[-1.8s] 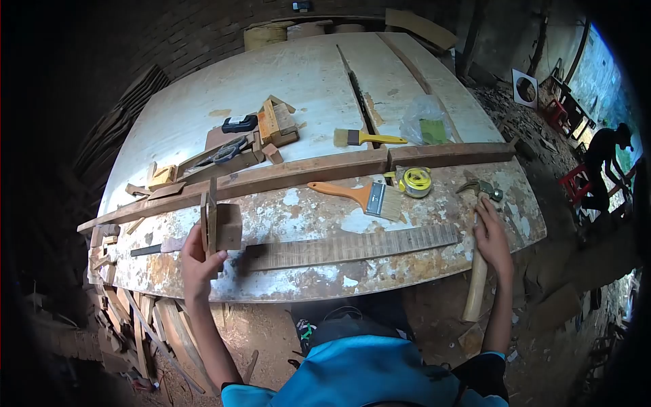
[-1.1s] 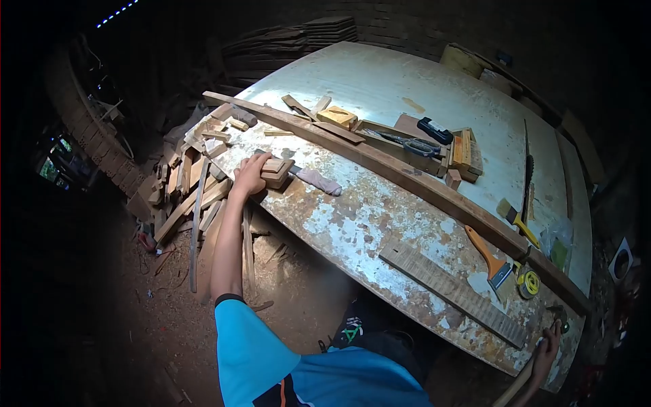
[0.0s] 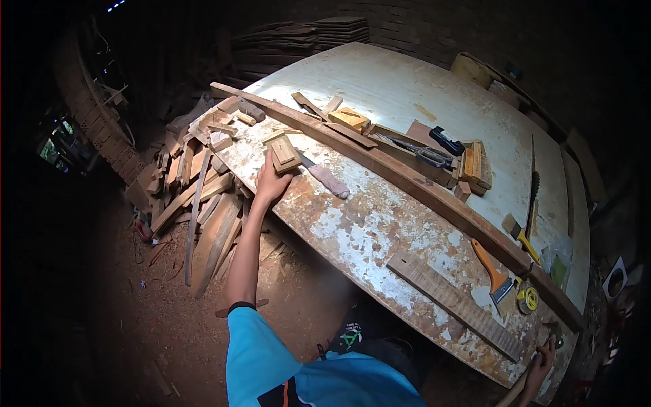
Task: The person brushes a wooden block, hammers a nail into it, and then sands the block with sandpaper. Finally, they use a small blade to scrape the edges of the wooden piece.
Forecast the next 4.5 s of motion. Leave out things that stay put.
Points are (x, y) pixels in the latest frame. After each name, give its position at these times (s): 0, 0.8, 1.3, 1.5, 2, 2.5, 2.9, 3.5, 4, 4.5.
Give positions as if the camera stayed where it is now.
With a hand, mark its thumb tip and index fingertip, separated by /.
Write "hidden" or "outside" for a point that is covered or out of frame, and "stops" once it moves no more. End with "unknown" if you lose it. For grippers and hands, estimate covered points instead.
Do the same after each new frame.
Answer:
thick reddish wooden block: (225, 106) (225, 106) (225, 106) (225, 106) (225, 106) (240, 68) (250, 39) (332, 162) (397, 204) (475, 238)
left hand: (290, 176)/(267, 149) (298, 177)/(273, 147) (291, 175)/(269, 148) (285, 174)/(265, 154) (227, 97)/(223, 89) (229, 114)/(222, 103) (230, 90)/(224, 71) (309, 153)/(327, 114) (397, 200)/(409, 190) (493, 232)/(501, 210)
right hand: (540, 355)/(539, 351) (453, 314)/(452, 291) (362, 280)/(355, 255) (334, 266)/(327, 248) (276, 215)/(271, 199) (280, 211)/(276, 201) (279, 209)/(276, 196) (298, 232)/(298, 220) (442, 299)/(453, 273) (446, 303)/(456, 275)

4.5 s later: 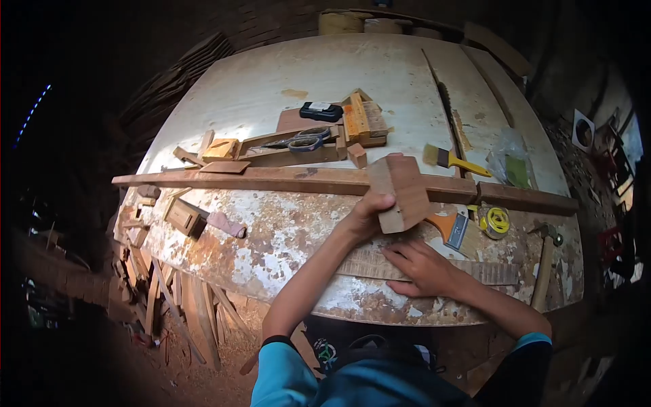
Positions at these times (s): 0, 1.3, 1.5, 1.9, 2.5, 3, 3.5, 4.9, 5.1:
thick reddish wooden block: (399, 192) (357, 181) (371, 162) (422, 185) (459, 189) (433, 173) (421, 183) (439, 192) (444, 189)
green-backed maroon sandpaper: (517, 171) (517, 171) (517, 170) (545, 155) (504, 154) (461, 183) (445, 182) (449, 171) (456, 174)
left hand: (390, 198)/(400, 157) (313, 154)/(367, 139) (316, 154)/(367, 121) (421, 164)/(400, 146) (445, 207)/(435, 173) (428, 198)/(422, 159) (424, 199)/(421, 155) (439, 210)/(440, 171) (441, 211)/(442, 170)
right hand: (392, 285)/(387, 252) (487, 179)/(493, 167) (507, 181)/(518, 175) (534, 160)/(541, 157) (502, 165)/(492, 147) (459, 184)/(460, 156) (445, 205)/(450, 148) (457, 200)/(446, 155) (458, 193)/(454, 144)

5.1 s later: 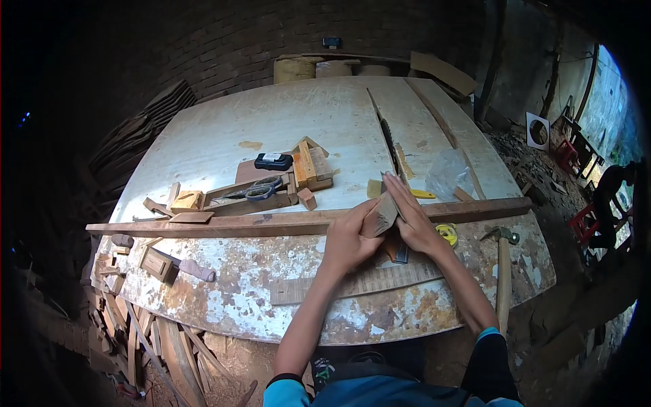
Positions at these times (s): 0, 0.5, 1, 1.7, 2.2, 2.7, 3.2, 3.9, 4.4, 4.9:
thick reddish wooden block: (380, 217) (361, 204) (346, 205) (350, 208) (362, 212) (380, 222) (371, 218) (372, 220) (372, 221) (366, 217)
green-backed maroon sandpaper: (393, 201) (378, 199) (361, 206) (363, 210) (378, 204) (393, 196) (383, 202) (383, 197) stops
left hand: (381, 236)/(376, 201) (370, 218)/(355, 196) (363, 207)/(344, 196) (366, 210)/(345, 198) (369, 214)/(353, 197) (385, 250)/(373, 188) (381, 249)/(362, 189) (382, 247)/(362, 187) (380, 244)/(363, 185) (378, 242)/(359, 186)
right hand: (396, 218)/(385, 176) (386, 221)/(371, 176) (371, 225)/(351, 178) (373, 237)/(351, 190) (382, 229)/(367, 176) (388, 225)/(378, 205) (387, 223)/(375, 184) (394, 220)/(379, 182) (392, 219)/(379, 181) (394, 218)/(376, 186)

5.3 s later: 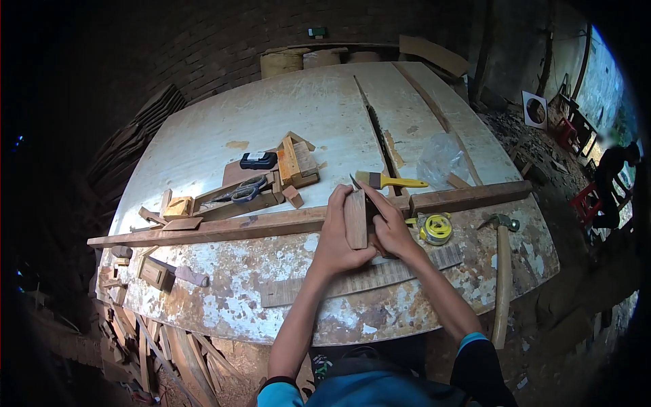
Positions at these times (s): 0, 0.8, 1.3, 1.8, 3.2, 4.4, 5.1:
thick reddish wooden block: (356, 219) (354, 217) (343, 214) (340, 212) (346, 217) (343, 212) (331, 210)
green-backed maroon sandpaper: (367, 197) (365, 195) (357, 198) (356, 199) (357, 209) (363, 220) (355, 238)
left hand: (370, 246)/(348, 187) (368, 241)/(343, 185) (364, 236)/(332, 182) (361, 232)/(329, 183) (366, 240)/(334, 182) (367, 236)/(326, 181) (338, 220)/(310, 182)
right hand: (381, 219)/(362, 184) (374, 217)/(361, 178) (373, 219)/(354, 187) (370, 222)/(350, 189) (375, 229)/(350, 198) (384, 242)/(354, 214) (369, 210)/(339, 196)

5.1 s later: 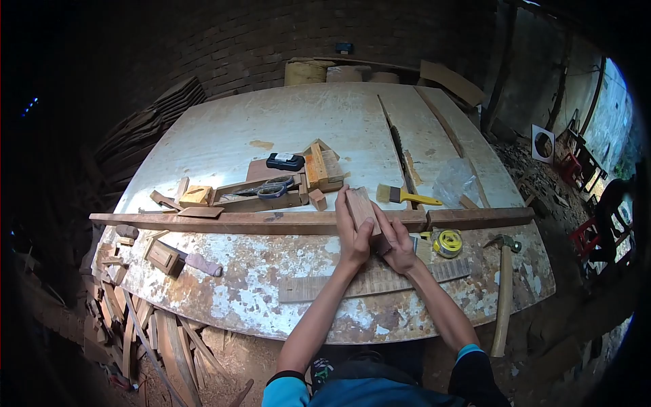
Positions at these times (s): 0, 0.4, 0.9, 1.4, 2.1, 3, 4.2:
thick reddish wooden block: (362, 213) (354, 207) (358, 207) (350, 203) (373, 212) (367, 210) (379, 221)
green-backed maroon sandpaper: (381, 241) (373, 223) (361, 201) (350, 178) (381, 196) (375, 215) hidden
left hand: (369, 222)/(344, 186) (356, 218)/(339, 184) (356, 215)/(343, 187) (350, 210)/(344, 185) (377, 220)/(364, 187) (374, 219)/(359, 189) (385, 231)/(365, 196)
right hand: (398, 215)/(368, 202) (369, 196)/(358, 179) (366, 189)/(357, 169) (359, 183)/(347, 164) (382, 201)/(371, 169) (371, 196)/(363, 166) (381, 194)/(372, 172)

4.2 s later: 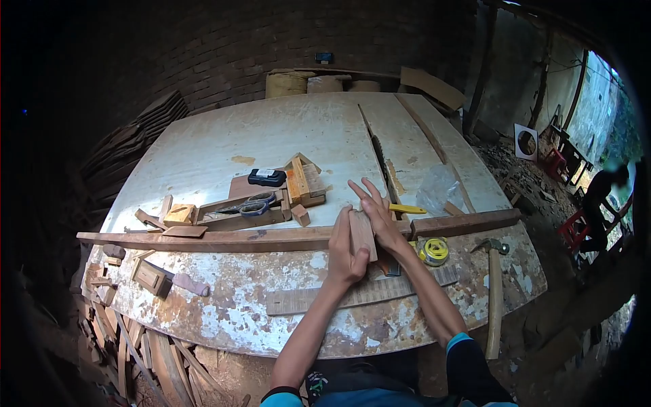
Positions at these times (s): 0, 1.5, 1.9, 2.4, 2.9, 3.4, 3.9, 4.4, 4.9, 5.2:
thick reddish wooden block: (362, 236) (365, 232) (369, 253) (361, 233) (364, 234) (364, 235) (365, 235) (356, 237) stops
green-backed maroon sandpaper: hidden (385, 213) (394, 242) (410, 240) (392, 228) (392, 223) (393, 224) (380, 233) (372, 242) (383, 231)
left hand: (368, 246)/(347, 210) (351, 227)/(356, 204) (374, 231)/(352, 218) (376, 240)/(348, 224) (373, 243)/(356, 226) (373, 242)/(360, 226) (373, 243)/(360, 225) (372, 242)/(361, 224) (371, 245)/(358, 226) (371, 249)/(358, 230)
right hand: (363, 208)/(353, 186) (380, 189)/(409, 161) (403, 211)/(383, 203) (426, 200)/(395, 215) (390, 193)/(353, 184) (394, 191)/(360, 164) (395, 206)/(361, 166) (356, 235)/(345, 193) (352, 246)/(344, 184) (364, 230)/(376, 165)

